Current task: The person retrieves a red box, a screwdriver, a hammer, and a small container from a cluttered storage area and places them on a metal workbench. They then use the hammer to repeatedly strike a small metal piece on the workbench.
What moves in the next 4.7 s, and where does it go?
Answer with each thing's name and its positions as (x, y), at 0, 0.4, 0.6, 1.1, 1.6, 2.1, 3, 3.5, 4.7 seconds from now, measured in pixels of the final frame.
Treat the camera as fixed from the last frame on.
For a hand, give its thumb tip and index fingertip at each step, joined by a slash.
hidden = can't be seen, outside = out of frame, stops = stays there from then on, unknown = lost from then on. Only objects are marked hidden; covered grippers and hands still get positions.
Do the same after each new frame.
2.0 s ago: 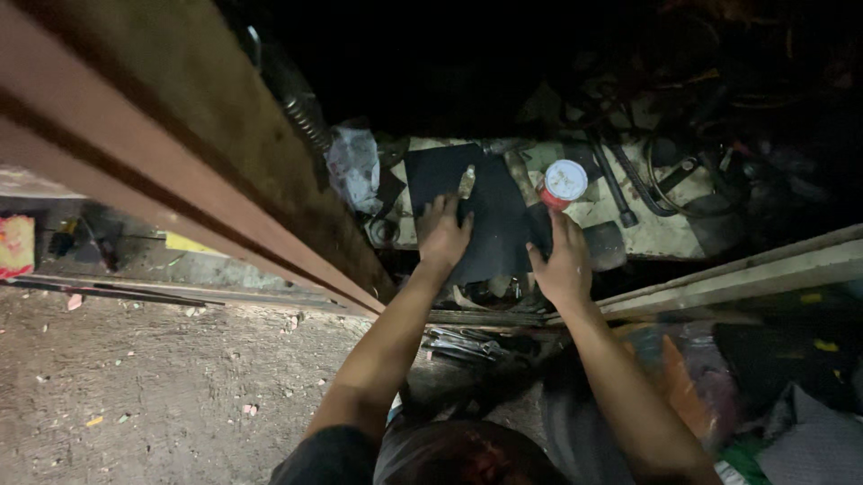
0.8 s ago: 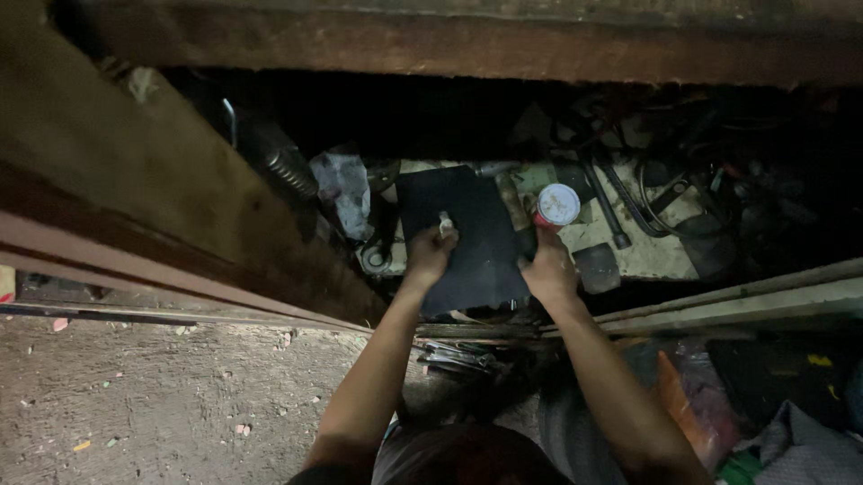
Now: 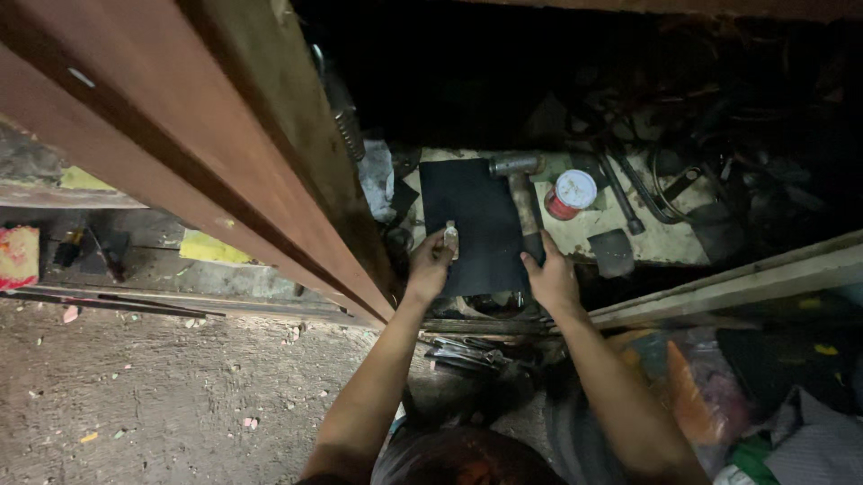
small sledgehammer with black grip: (525, 206) (536, 234) (540, 274) (526, 354) (436, 385) (300, 386) (39, 383) outside outside
small pale bottle: (450, 240) (457, 256) (462, 281) (430, 331) (351, 380) (229, 406) outside outside outside
left hand: (455, 242)/(451, 230) (456, 265)/(455, 245) (463, 293)/(463, 273) (429, 344)/(429, 320) (355, 387)/(346, 367) (241, 414)/(232, 395) (5, 445)/(1, 434) outside outside
right hand: (523, 255)/(545, 229) (534, 290)/(559, 265) (533, 332)/(561, 307) (535, 405)/(553, 374) (466, 421)/(470, 383) (354, 412)/(353, 377) (127, 400)/(118, 365) (17, 354)/(0, 322) outside

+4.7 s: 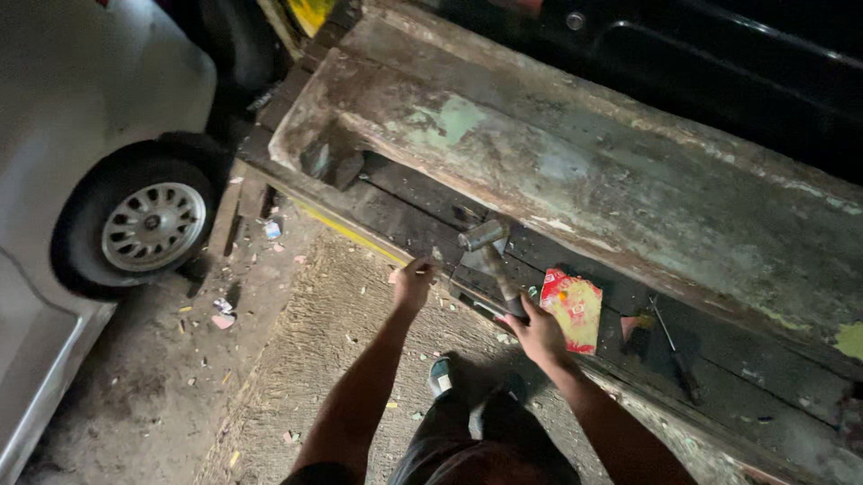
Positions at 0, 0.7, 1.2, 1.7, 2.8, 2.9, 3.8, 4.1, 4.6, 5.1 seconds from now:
small sledgehammer with black grip: (502, 273) (489, 247) (490, 249) (492, 257) (492, 257) (492, 257) hidden hidden hidden hidden
small pale bottle: (429, 268) (440, 244) (440, 247) (440, 248) (440, 248) (440, 248) hidden hidden hidden hidden
left hand: (441, 261)/(441, 252) (440, 239)/(441, 233) (442, 254)/(438, 236) (507, 314)/(503, 270) outside outside outside outside outside outside
right hand: (504, 315)/(518, 288) (493, 280)/(507, 256) (500, 284)/(521, 254) (577, 340)/(598, 310) outside outside outside outside outside outside

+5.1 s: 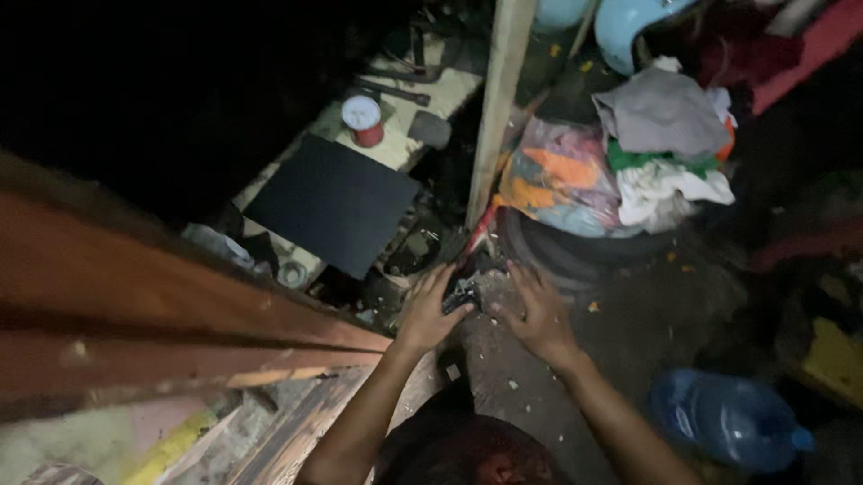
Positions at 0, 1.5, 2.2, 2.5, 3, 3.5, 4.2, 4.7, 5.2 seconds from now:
red can with white lid: (363, 120) (358, 121) (371, 123) (406, 140) (427, 213) (377, 329) outside outside outside
left hand: (471, 306)/(450, 261) (373, 155)/(329, 134) (383, 142)/(338, 120) (421, 165)/(377, 145) (445, 236)/(402, 222) (404, 342)/(354, 340) outside outside outside
right hand: (494, 307)/(512, 261) (382, 148)/(365, 107) (388, 146)/(375, 107) (424, 164)/(406, 132) (449, 232)/(423, 203) (408, 324)/(368, 297) outside outside outside

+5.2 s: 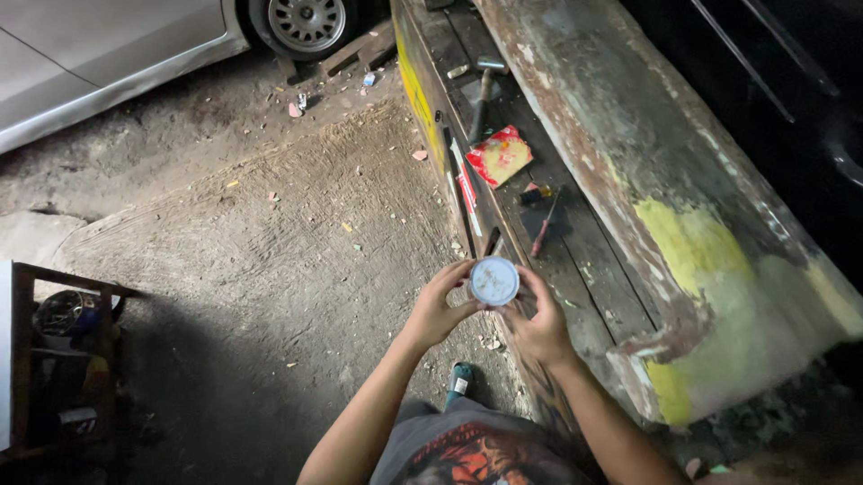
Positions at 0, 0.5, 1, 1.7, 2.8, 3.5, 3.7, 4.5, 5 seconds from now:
red can with white lid: (494, 283) (481, 209) (462, 142) (460, 86) (462, 95) stops
red-handled screwdriver: (546, 224) (546, 224) (546, 224) (546, 224) (546, 224) (546, 224) (546, 224) (546, 224) (544, 243)
left hand: (484, 308)/(474, 260) (469, 231)/(465, 189) (448, 163)/(452, 125) (447, 100)/(453, 68) (451, 112)/(471, 92) (447, 114)/(467, 98) (454, 131)/(475, 118) (496, 205)/(512, 195) (506, 216)/(524, 208)
right hand: (497, 308)/(516, 267) (484, 235)/(502, 203) (462, 170)/(484, 141) (460, 115)/(480, 92) (444, 105)/(483, 95) (455, 134)/(486, 126) (462, 148)/(490, 142) (515, 229)/(545, 229) (528, 250)/(555, 251)

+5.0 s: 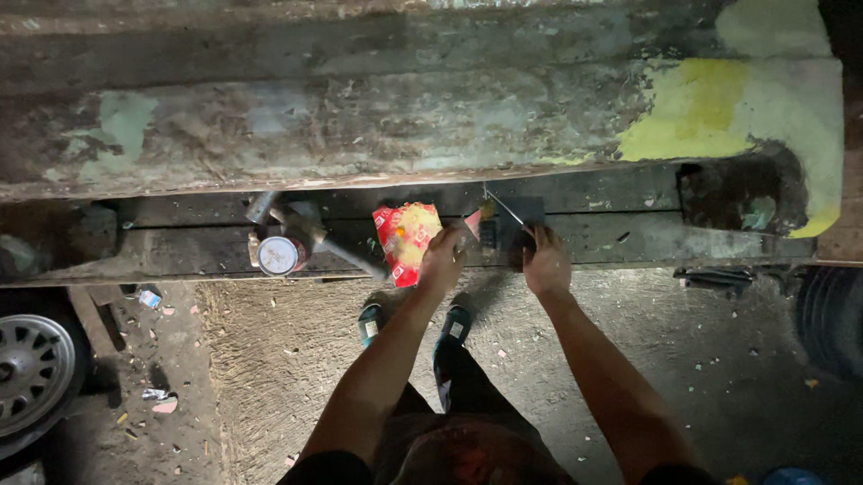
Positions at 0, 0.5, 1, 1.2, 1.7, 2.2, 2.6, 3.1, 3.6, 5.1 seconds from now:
small sledgehammer with black grip: (310, 234) (310, 234) (310, 234) (310, 234) (310, 234) (310, 234) (314, 230) (313, 225) (303, 221) (252, 261)
red-handled screwdriver: (520, 222) (522, 237) (484, 256) (461, 255) (421, 259) (347, 285) (308, 282) (261, 267) (257, 264) (105, 306)
left hand: (466, 250)/(464, 225) (460, 249)/(458, 228) (448, 261)/(441, 236) (450, 264)/(450, 250) (432, 268)/(434, 253) (357, 292)/(366, 281) (325, 302)/(325, 287) (279, 284)/(266, 266) (273, 279)/(264, 263) (130, 318)/(126, 306)
right hand: (521, 243)/(534, 214) (522, 252)/(529, 246) (489, 280)/(491, 274) (463, 275)/(462, 274) (424, 274)/(420, 266) (383, 278)/(386, 258) (361, 266)/(366, 240) (349, 257)/(358, 227) (333, 250)/(350, 221) (289, 291)/(296, 266)

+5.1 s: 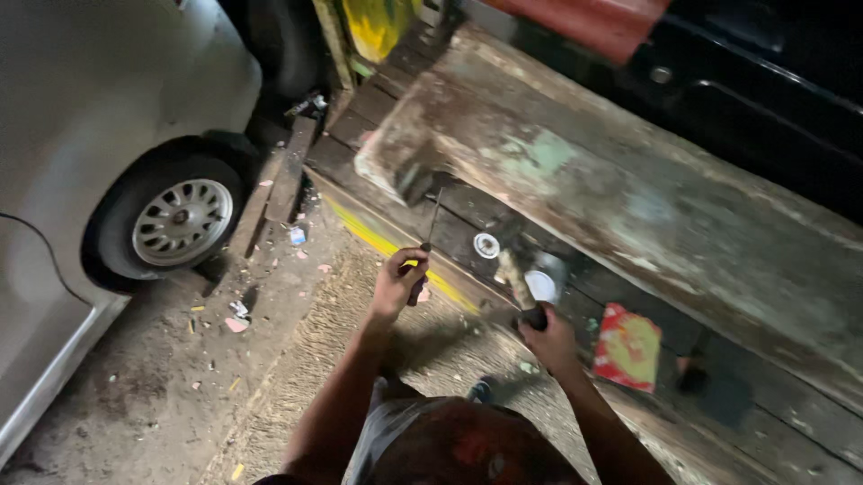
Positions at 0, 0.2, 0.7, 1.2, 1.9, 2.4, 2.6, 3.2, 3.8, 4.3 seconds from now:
small sledgehammer with black grip: (518, 284) (481, 250) (397, 208) (359, 172) (324, 91) (366, 79) (385, 87) (383, 135) (385, 142) (365, 137)
red-handled screwdriver: (426, 248) (388, 231) (302, 186) (268, 159) (281, 95) (343, 84) (369, 83) (385, 95) (388, 88) (397, 95)
left hand: (425, 265)/(426, 256) (388, 242)/(390, 235) (300, 201)/(304, 193) (262, 171)/(269, 165) (279, 95)/(289, 92) (352, 80)/(362, 85) (372, 81)/(380, 93) (364, 99)/(384, 99) (382, 96)/(392, 98) (386, 99)/(391, 102)
right hand: (519, 322)/(529, 307) (478, 290)/(490, 284) (401, 246)/(417, 246) (365, 213)/(379, 219) (327, 136)/(341, 149) (349, 127)/(374, 134) (357, 131)/(383, 144) (350, 170)/(364, 184) (354, 172)/(366, 187) (335, 155)/(338, 170)

